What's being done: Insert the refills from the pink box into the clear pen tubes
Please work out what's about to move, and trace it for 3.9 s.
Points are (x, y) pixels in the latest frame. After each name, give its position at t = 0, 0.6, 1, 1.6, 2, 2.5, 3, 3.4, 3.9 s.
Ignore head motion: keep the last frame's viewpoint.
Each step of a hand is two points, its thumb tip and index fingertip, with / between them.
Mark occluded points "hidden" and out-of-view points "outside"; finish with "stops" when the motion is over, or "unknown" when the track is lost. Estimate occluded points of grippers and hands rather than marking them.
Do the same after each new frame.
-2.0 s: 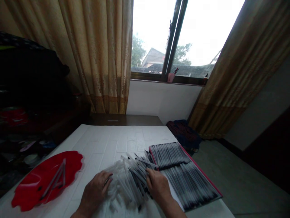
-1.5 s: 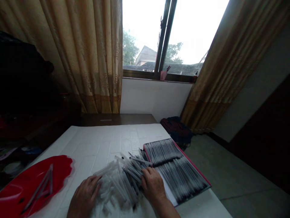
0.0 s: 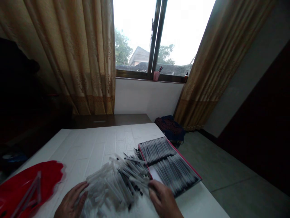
clear pen tube: (141, 183) (118, 190) (119, 192) (119, 195) (120, 194) (121, 192) stops
left hand: (85, 194)/(87, 185) (102, 206)/(105, 194) (102, 207)/(105, 195) unknown
right hand: (151, 190)/(146, 190) (136, 182)/(131, 184) (132, 184)/(133, 192) (134, 187)/(133, 186) (136, 185)/(135, 185) stops

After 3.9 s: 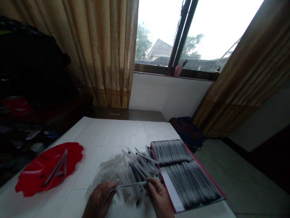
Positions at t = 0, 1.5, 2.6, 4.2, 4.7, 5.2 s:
clear pen tube: (132, 185) (132, 186) (123, 176) (125, 182) (126, 182) hidden
left hand: (115, 194)/(116, 186) (116, 194)/(120, 187) (108, 188)/(111, 182) (110, 190)/(113, 182) (111, 194)/(114, 188) (111, 186)/(114, 177)
right hand: (148, 183)/(146, 181) (147, 183)/(146, 180) (142, 174)/(138, 170) (138, 176)/(136, 179) unknown

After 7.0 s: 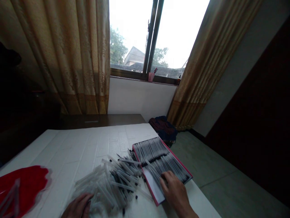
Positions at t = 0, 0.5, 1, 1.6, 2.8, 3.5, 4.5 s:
clear pen tube: (157, 177) (108, 208) (113, 201) (112, 202) (113, 201) (113, 201) (111, 203)
right hand: (162, 178)/(160, 180) (118, 208)/(116, 207) (128, 189)/(126, 204) (126, 192)/(124, 198) (127, 191)/(126, 194) (128, 191)/(127, 194) (133, 190)/(131, 187)

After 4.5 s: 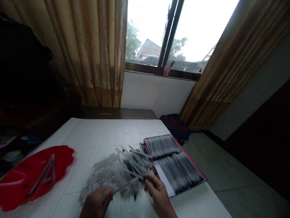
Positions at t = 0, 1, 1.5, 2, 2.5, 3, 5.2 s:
clear pen tube: hidden hidden hidden hidden hidden (157, 157) (173, 169)
left hand: (112, 195)/(112, 199) (112, 196)/(114, 199) (107, 188)/(107, 183) (107, 188)/(107, 182) (113, 194)/(114, 188) (110, 190)/(107, 202) unknown
right hand: (145, 179)/(143, 176) (139, 177)/(137, 181) unknown

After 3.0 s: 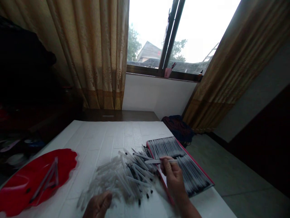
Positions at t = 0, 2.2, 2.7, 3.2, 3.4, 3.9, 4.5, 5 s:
clear pen tube: (160, 162) (177, 173) hidden hidden hidden hidden hidden hidden
right hand: (156, 164)/(152, 165) (181, 174)/(176, 174) unknown

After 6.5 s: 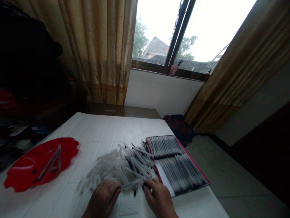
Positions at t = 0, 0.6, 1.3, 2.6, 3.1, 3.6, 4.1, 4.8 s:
clear pen tube: (130, 184) (131, 184) (124, 174) hidden hidden hidden hidden hidden
clear pen tube: hidden hidden hidden hidden hidden (172, 176) (173, 178) (125, 184)
left hand: (120, 192)/(121, 187) (119, 192)/(121, 187) (113, 185)/(115, 177) (114, 170)/(114, 166) (106, 174)/(110, 166) (101, 175)/(108, 168) (103, 175)/(107, 167) (112, 189)/(115, 183)
right hand: (147, 187)/(142, 185) (144, 178)/(142, 182) (150, 166)/(149, 165) (146, 169)/(145, 169) (146, 171)/(140, 171) (179, 175)/(177, 176) (182, 180)/(180, 183) (136, 190)/(134, 181)

